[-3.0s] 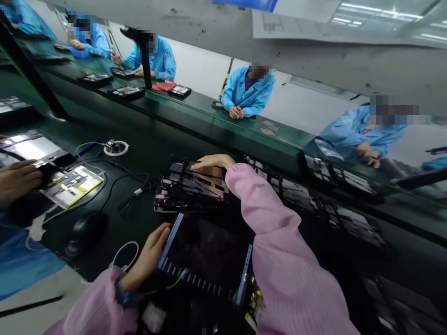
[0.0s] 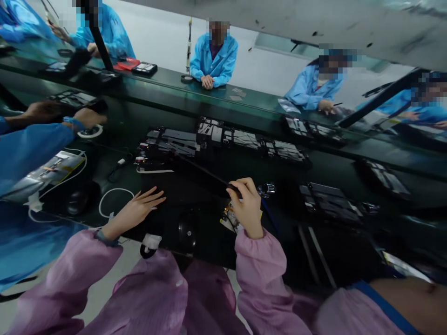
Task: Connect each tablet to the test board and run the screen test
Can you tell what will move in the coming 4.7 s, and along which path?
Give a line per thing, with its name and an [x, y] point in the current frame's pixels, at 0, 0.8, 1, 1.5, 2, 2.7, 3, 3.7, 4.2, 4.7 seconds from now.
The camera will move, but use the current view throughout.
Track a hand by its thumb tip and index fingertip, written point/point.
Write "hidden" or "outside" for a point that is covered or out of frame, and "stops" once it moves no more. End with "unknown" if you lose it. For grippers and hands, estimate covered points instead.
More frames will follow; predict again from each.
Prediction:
open-backed tablet with silver panel: [199, 175] [180, 200] [177, 201] [185, 197] [183, 193] stops
yellow-edged test battery with wires: [232, 216] [232, 216] [232, 216] [232, 216] [241, 214] [234, 215] [237, 215] [243, 215] [249, 216] [254, 216]
left hand: [155, 207]/[165, 197] [143, 216]/[148, 216] [134, 210]/[143, 211] [160, 199]/[162, 197] [226, 202]/[225, 202] [227, 200]/[225, 200] [226, 201]/[225, 202] [211, 200]/[221, 198] [224, 225]/[227, 223] [222, 220]/[223, 219]
right hand: [231, 186]/[228, 184] [209, 216]/[207, 218] [205, 220]/[201, 222] [206, 222]/[205, 214] [234, 208]/[229, 208] [233, 207]/[225, 205] unknown

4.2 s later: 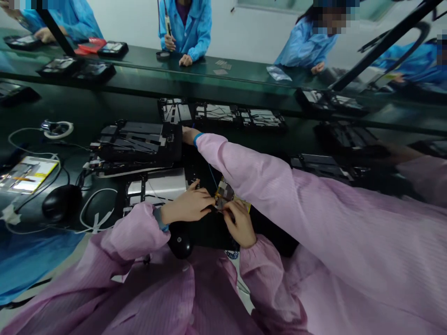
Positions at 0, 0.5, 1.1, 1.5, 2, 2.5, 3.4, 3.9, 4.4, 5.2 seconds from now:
open-backed tablet with silver panel: [157, 189] [157, 189] [157, 189] [157, 189] [157, 191] [162, 191] [188, 195] [194, 190] [201, 177] [200, 175]
yellow-edged test battery with wires: [230, 198] [233, 199] [233, 198] [235, 192] [253, 195] stops
black computer mouse: [180, 241] [180, 241] [180, 241] [180, 241] [180, 241] [180, 241] [180, 241] [179, 243] [182, 219] [181, 220]
blue plastic pry tool: [258, 189] [258, 189] [258, 189] hidden hidden hidden [265, 189] [176, 237] [182, 214] [185, 215]
left hand: [210, 210]/[214, 207] [208, 205]/[210, 203] [206, 203]/[208, 201] [190, 216]/[195, 191] [125, 206]/[120, 193] [139, 213]/[137, 198] [164, 213]/[163, 194] [176, 212]/[172, 186] [177, 184]/[180, 172] [144, 221]/[152, 212]
right hand: [225, 211]/[222, 214] [213, 206]/[212, 211] [211, 203]/[208, 206] [216, 202]/[212, 198] [197, 176]/[197, 172] [198, 176]/[200, 174] [270, 196]/[267, 191] [176, 249]/[180, 227] [185, 226]/[186, 209] [183, 227]/[187, 209]

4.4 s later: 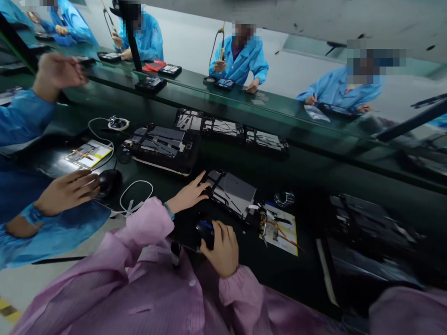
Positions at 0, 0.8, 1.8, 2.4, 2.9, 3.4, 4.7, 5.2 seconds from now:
black computer mouse: [205, 231] [206, 231] [206, 231] [197, 230] [183, 216] [183, 216] [177, 212] [163, 191]
blue plastic pry tool: [207, 225] [212, 228] [234, 243] [298, 243] [311, 254] [337, 295] [326, 278] [344, 262]
left hand: [206, 196]/[211, 185] [177, 222]/[183, 215] [196, 226]/[204, 214] [200, 241]/[205, 234] [176, 205]/[184, 198] [184, 199]/[195, 205] [169, 219]/[189, 211] [171, 186]/[159, 180]
right hand: [206, 239]/[211, 222] [207, 239]/[214, 223] [235, 249]/[236, 236] [279, 231]/[275, 230] [302, 239]/[294, 242] [324, 284]/[305, 286] [320, 257]/[306, 258] [344, 237]/[333, 235]

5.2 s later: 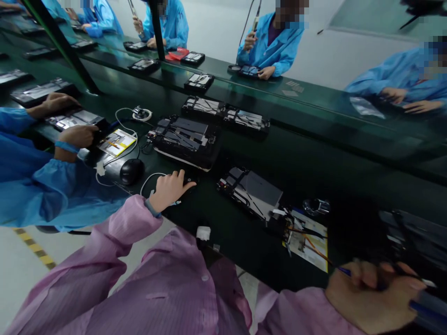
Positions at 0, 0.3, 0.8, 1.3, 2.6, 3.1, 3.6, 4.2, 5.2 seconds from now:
open-backed tablet with silver panel: [253, 195] [253, 195] [253, 195] [253, 195] [253, 195] [253, 195] [253, 195] [251, 196] [280, 144]
white USB cable: [148, 181] [155, 190] [171, 194] [186, 190] [182, 184] stops
blue plastic pry tool: [412, 304] [415, 304] [421, 305] [318, 291] [311, 237] [301, 232] [293, 282] hidden hidden
left hand: [191, 182]/[180, 176] [167, 209]/[169, 204] [198, 206]/[205, 203] [235, 233]/[240, 236] [259, 224]/[270, 224] [259, 222]/[272, 222] [263, 224]/[272, 223] [237, 212]/[234, 211] [243, 211]/[250, 200]

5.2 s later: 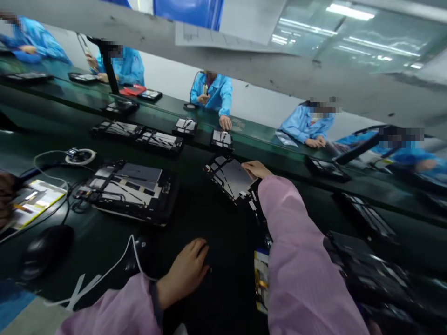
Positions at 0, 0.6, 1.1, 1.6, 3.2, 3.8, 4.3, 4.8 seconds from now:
open-backed tablet with silver panel: [230, 179] [177, 166] stops
open-backed tablet with black tape strips: [128, 184] [128, 184] [128, 184] [128, 184] [215, 232] [196, 229] [195, 228] [200, 231]
left hand: [205, 265]/[210, 248] [206, 265]/[212, 246] [203, 277]/[209, 259] [138, 304]/[160, 281] [161, 220]/[155, 195] [182, 272]/[191, 249] [200, 282]/[205, 278] [186, 249]/[195, 232]
right hand: [241, 165]/[240, 168] [229, 152]/[229, 152] [293, 248]/[296, 241] [258, 228]/[264, 218] [248, 250]/[247, 239] [334, 293]/[322, 278] unknown

